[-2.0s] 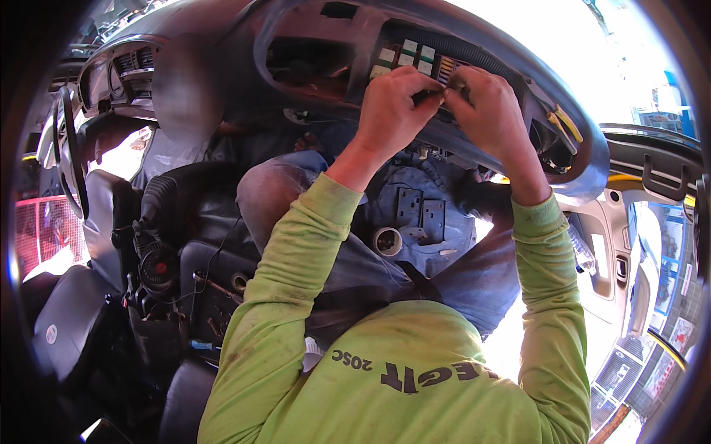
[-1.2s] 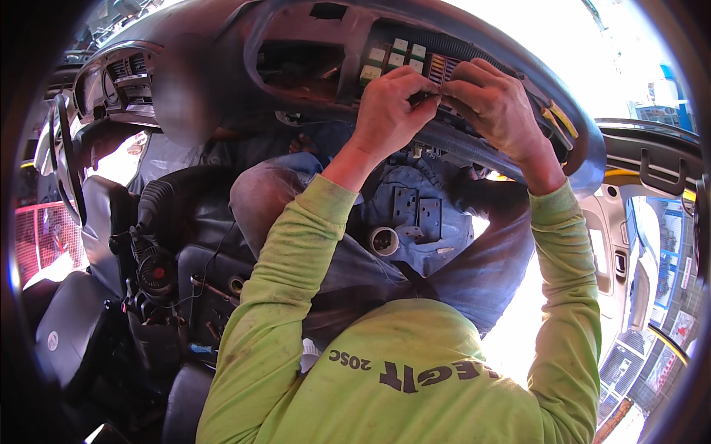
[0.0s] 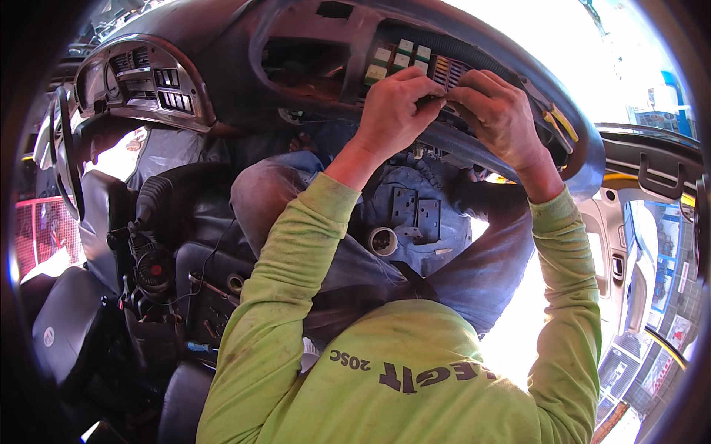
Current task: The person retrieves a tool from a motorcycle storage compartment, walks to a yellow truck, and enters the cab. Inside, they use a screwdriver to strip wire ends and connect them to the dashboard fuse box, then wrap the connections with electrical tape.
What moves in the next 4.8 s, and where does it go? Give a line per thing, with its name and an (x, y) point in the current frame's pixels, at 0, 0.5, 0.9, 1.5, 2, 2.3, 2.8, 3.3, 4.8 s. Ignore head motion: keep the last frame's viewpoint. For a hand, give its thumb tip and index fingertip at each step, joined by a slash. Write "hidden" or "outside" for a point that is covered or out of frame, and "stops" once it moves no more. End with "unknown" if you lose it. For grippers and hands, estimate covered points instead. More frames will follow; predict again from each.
right hand: (457, 107)/(455, 95) (462, 92)/(463, 89) (455, 103)/(456, 97) (468, 102)/(466, 93) (456, 100)/(451, 108) (465, 102)/(466, 91) (464, 105)/(458, 93) (455, 101)/(455, 101) (457, 113)/(459, 106)

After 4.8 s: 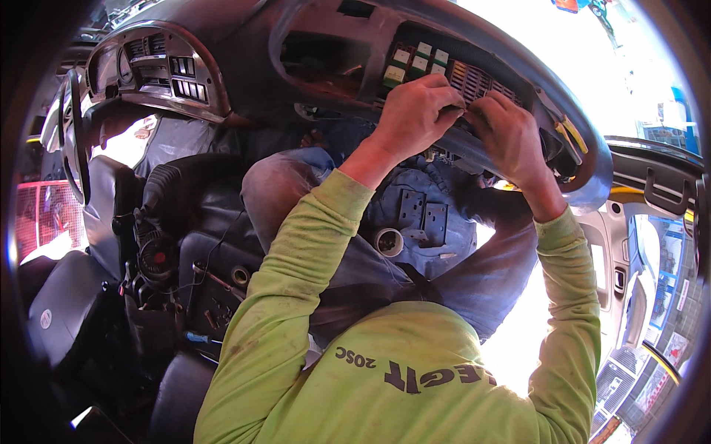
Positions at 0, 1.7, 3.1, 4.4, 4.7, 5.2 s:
thin red wire: (465, 110) (464, 112) (440, 108) hidden (445, 105) (430, 116)
right hand: (472, 118)/(474, 112) (470, 116)/(473, 111) (441, 113)/(442, 112) (450, 225)/(448, 217) (433, 241)/(434, 233) (428, 247)/(434, 243)

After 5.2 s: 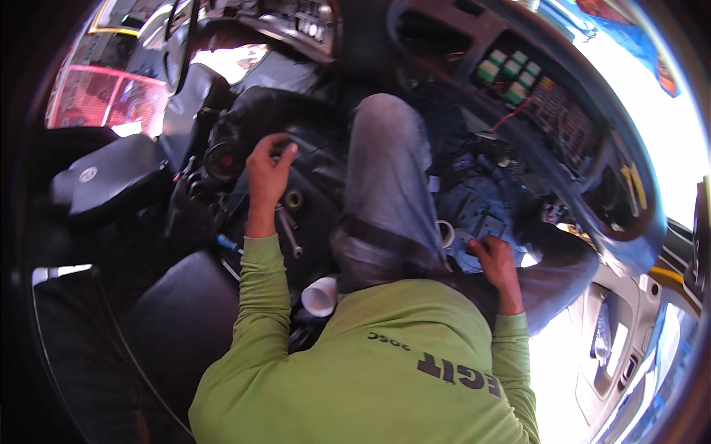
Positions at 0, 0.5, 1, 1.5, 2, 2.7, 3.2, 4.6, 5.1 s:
roll of black electrical tape: (293, 200) (304, 181) (477, 216) (480, 216) (482, 237) (483, 241) (486, 242) (481, 238) (484, 243)
left hand: (297, 148)/(289, 135) (309, 197)/(305, 186) (453, 207)/(462, 201) (461, 220)/(472, 197) (464, 231)/(474, 223) (468, 240)/(473, 230) (470, 240)/(478, 225) (471, 229)/(470, 223) (462, 239)/(461, 234)
right hand: (473, 245)/(480, 246) (466, 248)/(470, 237) (461, 244)/(477, 192) (484, 236)/(477, 217) (491, 227)/(475, 213) (491, 228)/(475, 220) (495, 230)/(475, 223) (485, 240)/(471, 222) (472, 250)/(485, 219)

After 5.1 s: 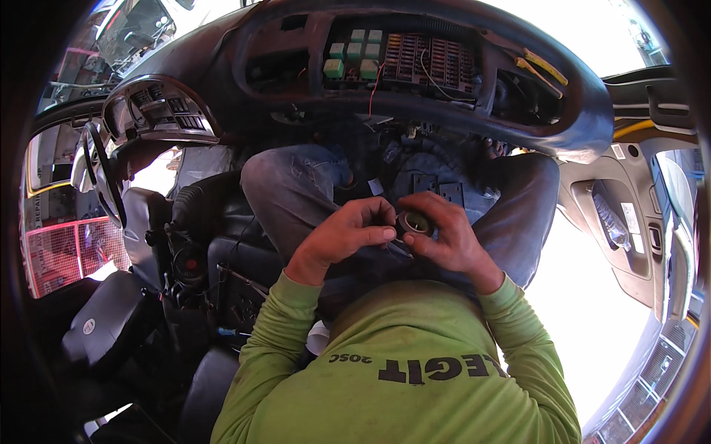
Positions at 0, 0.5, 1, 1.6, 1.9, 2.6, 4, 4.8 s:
roll of black electrical tape: (416, 223) (410, 203) (421, 216) (435, 170) (425, 135) (393, 109) (376, 96) hidden
thin red wire: (373, 90) (373, 90) (373, 90) (373, 90) (378, 77) (367, 62) (366, 62) (379, 70)
left hand: (392, 232)/(390, 227) (393, 202)/(398, 192) (400, 215)/(400, 215) (373, 103)/(363, 97) (373, 97)/(370, 96) (363, 72)/(368, 80) (362, 68)/(365, 74) (371, 80)/(361, 75)
right hand: (405, 236)/(404, 201) (425, 205)/(419, 192) (412, 232)/(412, 203) (421, 172)/(421, 165) (412, 135)/(412, 133) (385, 88)/(381, 92) (372, 71)/(375, 86) (375, 74)/(376, 72)

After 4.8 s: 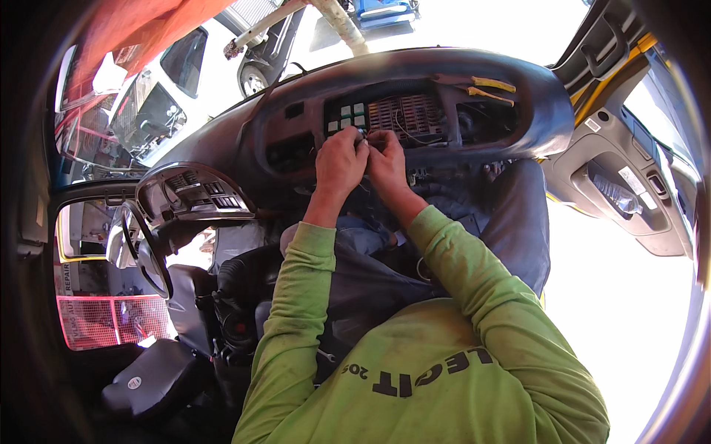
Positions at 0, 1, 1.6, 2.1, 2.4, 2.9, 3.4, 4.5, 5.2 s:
roll of black electrical tape: hidden (372, 154) (375, 131) (363, 118) (371, 131) (370, 153) (364, 127) (374, 164) (373, 155)
right hand: (366, 136)/(367, 134) (370, 140)/(379, 160) (371, 128)/(376, 121) (363, 119)/(366, 101) (375, 127)/(373, 113) (376, 153)/(371, 141) (365, 126)/(369, 115) (378, 169)/(367, 150) (378, 158)/(362, 142)

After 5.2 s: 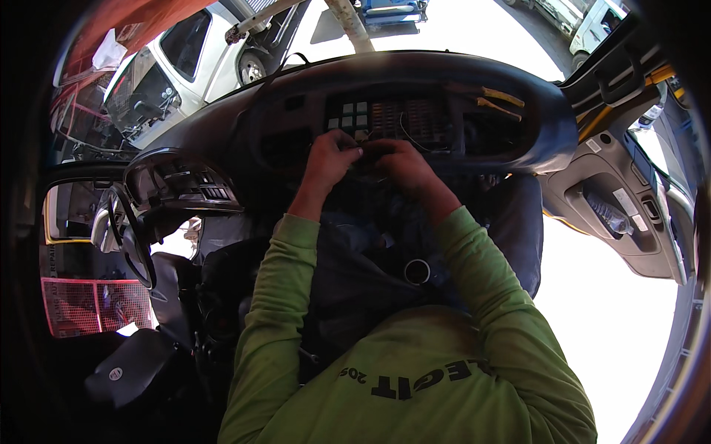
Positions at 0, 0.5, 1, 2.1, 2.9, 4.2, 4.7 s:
roll of black electrical tape: (372, 161) (366, 146) (359, 130) (366, 161) (351, 139) (339, 136) (360, 142)
thin red wire: (366, 138) hidden hidden (361, 142) hidden hidden (355, 149)
right hand: (377, 165)/(362, 147) (348, 125)/(350, 119) (357, 140)/(359, 117) (363, 164)/(359, 150) (338, 131)/(338, 118) (333, 129)/(336, 123) (356, 146)/(362, 136)

